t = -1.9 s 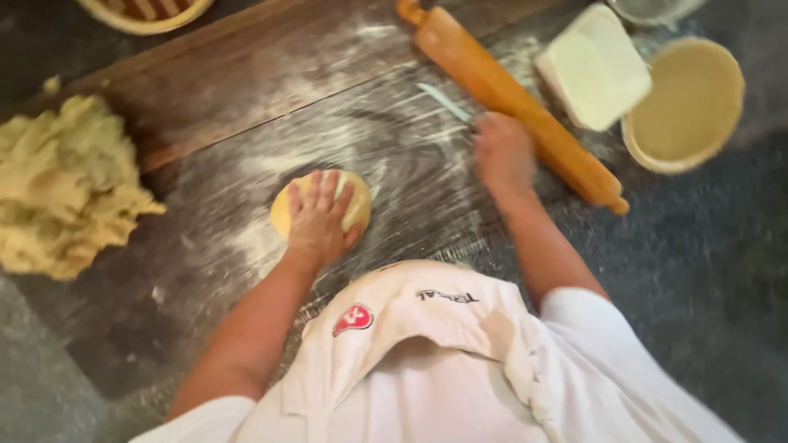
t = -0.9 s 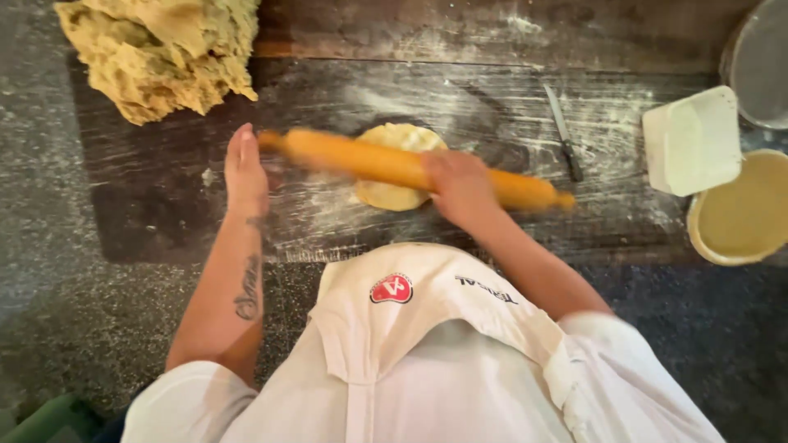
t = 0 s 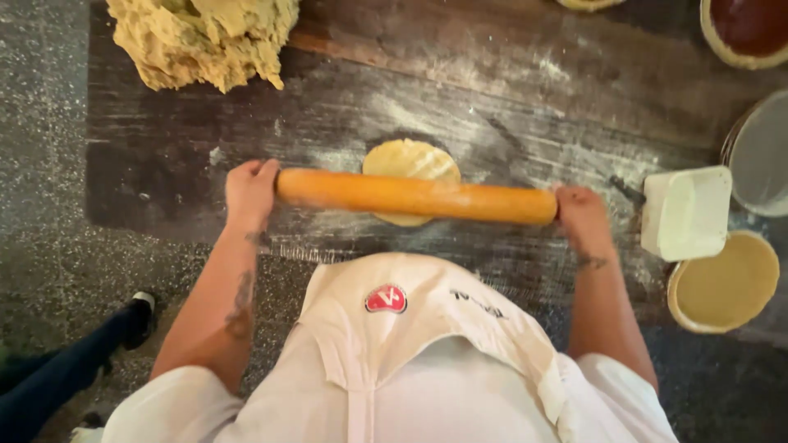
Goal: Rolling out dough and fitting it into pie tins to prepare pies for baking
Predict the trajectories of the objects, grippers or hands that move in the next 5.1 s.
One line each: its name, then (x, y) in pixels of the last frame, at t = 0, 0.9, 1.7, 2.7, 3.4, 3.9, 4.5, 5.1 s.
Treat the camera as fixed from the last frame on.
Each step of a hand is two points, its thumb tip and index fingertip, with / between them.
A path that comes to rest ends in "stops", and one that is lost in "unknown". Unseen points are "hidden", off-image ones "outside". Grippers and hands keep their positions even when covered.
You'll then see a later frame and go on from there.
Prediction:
wooden rolling pin: (416, 197) (404, 156) (395, 175) (391, 239) (388, 109) (386, 223) (379, 106) (380, 203)
left hand: (273, 160)/(275, 170) (253, 127)/(256, 149) (246, 155)/(249, 174) (247, 222)/(250, 240) (227, 95)/(235, 113) (244, 205)/(244, 224) (220, 101)/(225, 115) (236, 184)/(240, 195)
right hand: (554, 183)/(548, 204) (543, 131)/(543, 147) (530, 144)/(536, 155) (518, 211)/(519, 226) (539, 96)/(545, 101) (520, 206)/(520, 224) (524, 83)/(527, 90) (517, 179)/(518, 196)

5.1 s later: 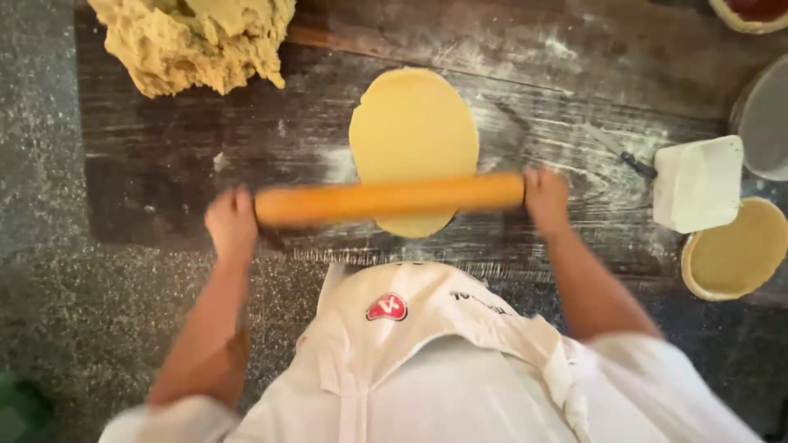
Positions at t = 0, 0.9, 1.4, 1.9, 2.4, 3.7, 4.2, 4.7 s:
round sheet of dough: (414, 150) (364, 183) (428, 161) stops
wooden rolling pin: (390, 199) (600, 264) (503, 201) (419, 189) (419, 179) (417, 171) (407, 95) (402, 96)
left hand: (242, 190)/(246, 201) (312, 165)/(299, 172) (311, 152)/(313, 155) (272, 146)/(276, 148) (272, 143)/(273, 153) (267, 155)/(269, 169) (243, 89)/(248, 101) (238, 98)/(246, 131)
right hand: (527, 164)/(528, 182) (569, 270)/(614, 251) (485, 230)/(500, 179) (554, 209)/(545, 212) (559, 167)/(553, 183) (555, 168)/(552, 179) (563, 64)/(566, 76) (550, 60)/(556, 83)

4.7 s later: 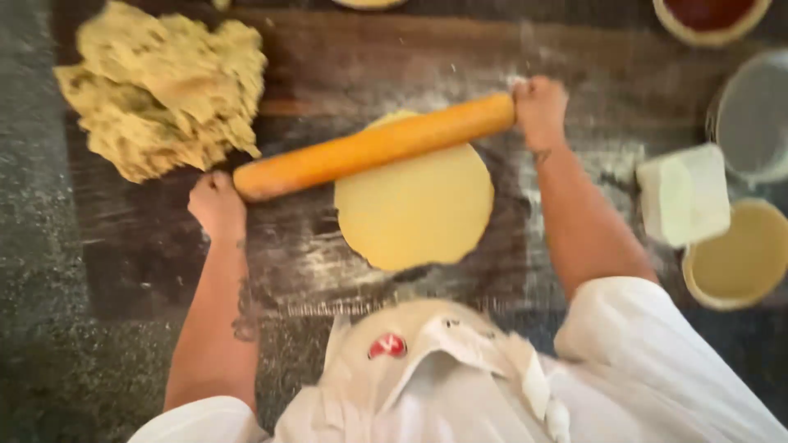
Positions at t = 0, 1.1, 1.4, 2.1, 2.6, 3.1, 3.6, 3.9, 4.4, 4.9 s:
round sheet of dough: (414, 192) (414, 192) (414, 192) (420, 200) (384, 210) (412, 212) stops
wooden rolling pin: (376, 146) (490, 222) (563, 208) (567, 209) (567, 209) (567, 209) (555, 206) (413, 199) (402, 146) (407, 207)
left hand: (218, 170)/(229, 199) (394, 204)/(382, 176) (446, 280)/(448, 248) (392, 156)/(380, 154) (332, 233)/(330, 236) (358, 218)/(357, 223) (364, 262)/(362, 255) (244, 213)/(250, 212) (245, 160)/(248, 166) (257, 212)/(261, 225)
right hand: (518, 91)/(527, 111) (480, 250)/(500, 220) (542, 222)/(571, 206) (465, 239)/(467, 227) (464, 227)/(475, 214) (477, 189)/(479, 191) (533, 229)/(566, 193) (420, 224)/(414, 187) (551, 96)/(547, 115) (542, 148)/(542, 174)

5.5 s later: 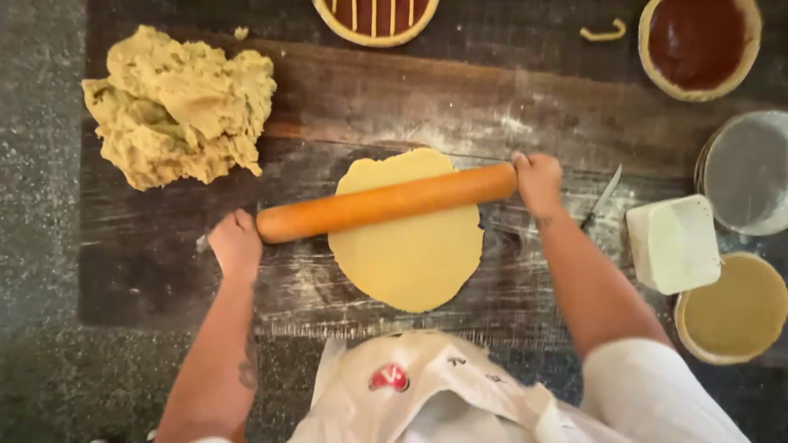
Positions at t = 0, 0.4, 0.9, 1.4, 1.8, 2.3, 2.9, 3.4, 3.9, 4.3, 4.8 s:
round sheet of dough: (406, 230) (406, 230) (406, 230) (406, 230) (407, 234) (370, 245) (403, 240) (409, 230) stops
wooden rolling pin: (387, 203) (405, 275) (410, 313) (533, 236) (563, 228) (563, 228) (563, 228) (565, 234) (401, 261) (391, 280) (385, 233)
left hand: (238, 204)/(243, 220) (259, 283)/(260, 306) (267, 309)/(273, 320) (379, 186)/(368, 153) (390, 189)/(376, 183) (314, 228)/(313, 229) (353, 223)/(350, 225) (385, 294)/(381, 246) (246, 235)/(251, 227) (254, 257)/(257, 264) (246, 245)/(247, 261)
right hand: (519, 143)/(527, 162) (528, 217)/(538, 239) (538, 281)/(543, 305) (508, 248)/(532, 226) (482, 289)/(490, 281) (429, 286)/(427, 290) (468, 252)/(469, 248) (547, 263)/(588, 234) (426, 291)/(423, 255) (530, 246)/(520, 257) (518, 188)/(528, 207)

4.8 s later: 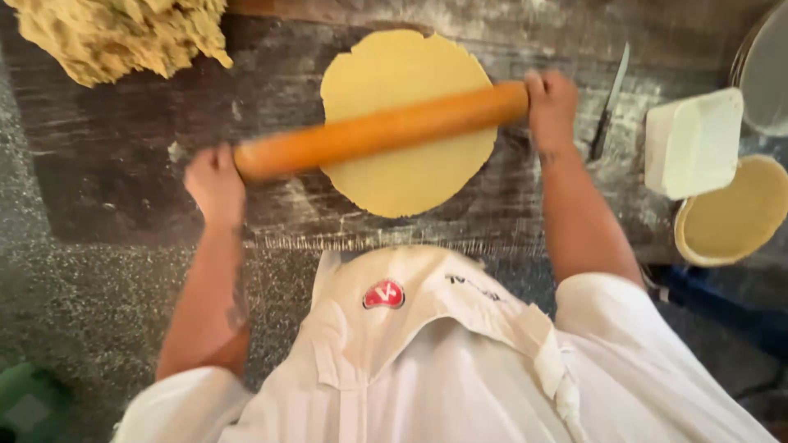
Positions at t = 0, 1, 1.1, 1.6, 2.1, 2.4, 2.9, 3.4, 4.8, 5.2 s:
round sheet of dough: (409, 123) (409, 123) (409, 123) (409, 123) (409, 123) (409, 123) (409, 135) (401, 130) (384, 127) (384, 127)
wooden rolling pin: (382, 132) (391, 183) (397, 208) (367, 110) (464, 205) (560, 146) (571, 141) (571, 141) (410, 169) (395, 37)
left hand: (224, 145)/(228, 165) (249, 223)/(258, 234) (256, 233)/(264, 242) (213, 162)/(222, 181) (322, 165)/(316, 155) (416, 246)/(431, 208) (384, 48)/(383, 28) (348, 90)/(335, 96) (264, 142)/(264, 149) (223, 44)/(226, 53)
right hand: (533, 77)/(542, 101) (523, 102)/(528, 123) (523, 127)/(532, 147) (509, 31)/(525, 50) (459, 232)/(466, 178) (536, 161)/(570, 136) (469, 192)/(487, 180) (449, 182)/(449, 178) (535, 161)/(541, 153) outside/(579, 6)

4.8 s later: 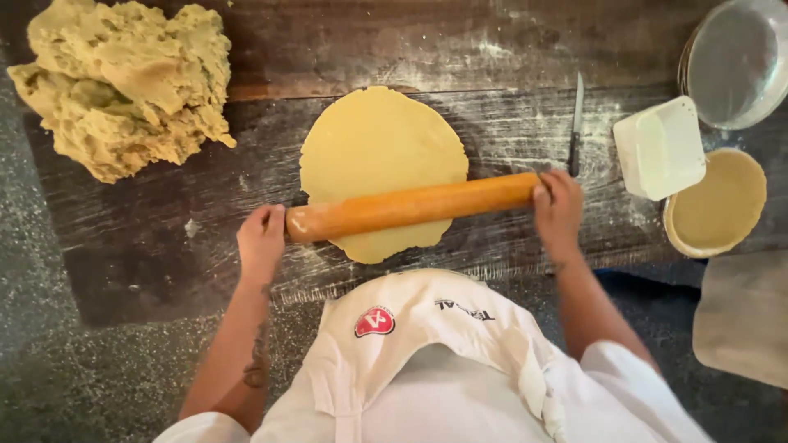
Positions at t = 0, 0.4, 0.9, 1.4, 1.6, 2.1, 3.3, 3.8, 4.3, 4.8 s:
round sheet of dough: (383, 172) (383, 172) (383, 172) (383, 172) (383, 172) (389, 174) (377, 139) (386, 141) (332, 159) (347, 161)
wooden rolling pin: (414, 207) (380, 94) (427, 236) (494, 178) (537, 151) (562, 138) stops
round metal pie tin: (740, 63) (740, 63) (740, 63) (740, 63) (740, 63) (740, 63) (717, 63) (630, 99) (496, 153) (413, 156)
left hand: (277, 206)/(278, 211) (232, 128)/(235, 134) (300, 276)/(303, 281) (414, 208)/(398, 165) (437, 248)/(443, 204) (365, 190)/(346, 154) (442, 95)/(448, 84) (469, 51)/(466, 76) (390, 118)/(379, 114) (420, 150)/(395, 102)
right hand: (528, 181)/(532, 172) (525, 19)/(538, 41) (540, 172)/(546, 187) (489, 205)/(506, 177) (523, 171)/(549, 149) (460, 190)/(463, 183) (707, 90)/(694, 98) unknown

